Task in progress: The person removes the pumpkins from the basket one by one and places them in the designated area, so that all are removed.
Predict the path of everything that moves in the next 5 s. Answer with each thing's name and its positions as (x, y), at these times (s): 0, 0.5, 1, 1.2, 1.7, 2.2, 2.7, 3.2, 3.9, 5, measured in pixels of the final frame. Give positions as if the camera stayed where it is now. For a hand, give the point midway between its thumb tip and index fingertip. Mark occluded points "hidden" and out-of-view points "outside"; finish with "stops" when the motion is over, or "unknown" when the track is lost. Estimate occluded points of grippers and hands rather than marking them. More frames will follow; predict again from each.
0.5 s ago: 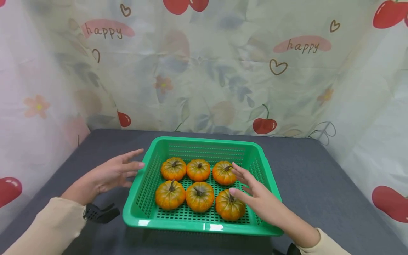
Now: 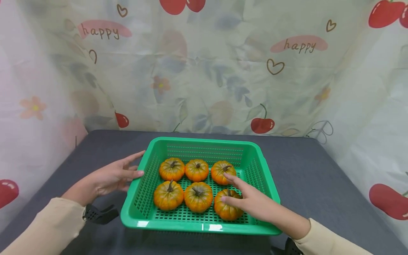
small orange pumpkin: (229, 205) (229, 205) (228, 207) (227, 208) (226, 208) (227, 208) (227, 208) (230, 200) (248, 179) (283, 157)
right hand: (221, 181) (219, 188) (219, 196) (219, 199) (219, 201) (218, 202) (219, 202) (223, 193) (240, 173) (281, 152)

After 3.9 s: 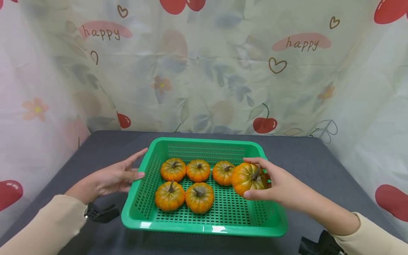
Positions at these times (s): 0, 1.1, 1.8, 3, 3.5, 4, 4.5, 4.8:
small orange pumpkin: (249, 180) (285, 158) (292, 156) (287, 166) (284, 172) stops
right hand: (241, 174) (283, 152) (291, 149) (284, 160) (281, 166) stops

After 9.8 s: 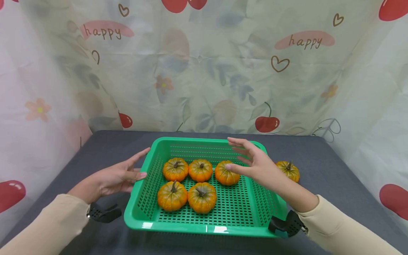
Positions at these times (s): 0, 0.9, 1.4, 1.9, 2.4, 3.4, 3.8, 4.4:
small orange pumpkin: (202, 198) (202, 198) (202, 198) (202, 198) (203, 199) (204, 201) (201, 196) (200, 190)
right hand: (226, 151) (199, 175) (197, 188) (199, 192) (199, 194) (200, 196) (198, 192) (197, 185)

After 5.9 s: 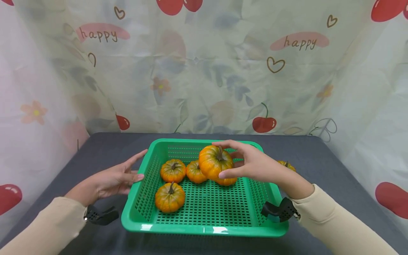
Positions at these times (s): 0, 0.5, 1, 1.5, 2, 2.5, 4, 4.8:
small orange pumpkin: (215, 163) (233, 154) (249, 150) (268, 144) (286, 146) (303, 150) (311, 166) (311, 174)
right hand: (215, 158) (232, 149) (249, 146) (268, 139) (284, 142) (301, 146) (306, 158) (306, 166)

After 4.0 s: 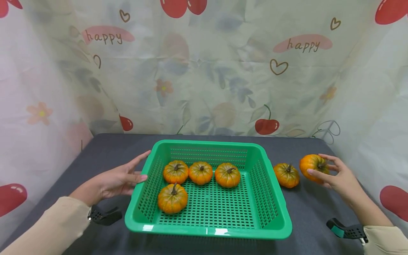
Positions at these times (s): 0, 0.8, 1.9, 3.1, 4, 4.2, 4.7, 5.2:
small orange pumpkin: (314, 169) (314, 176) (313, 180) stops
right hand: (309, 160) (309, 168) (308, 170) (306, 170) (306, 169) (306, 169) (310, 165) (304, 142)

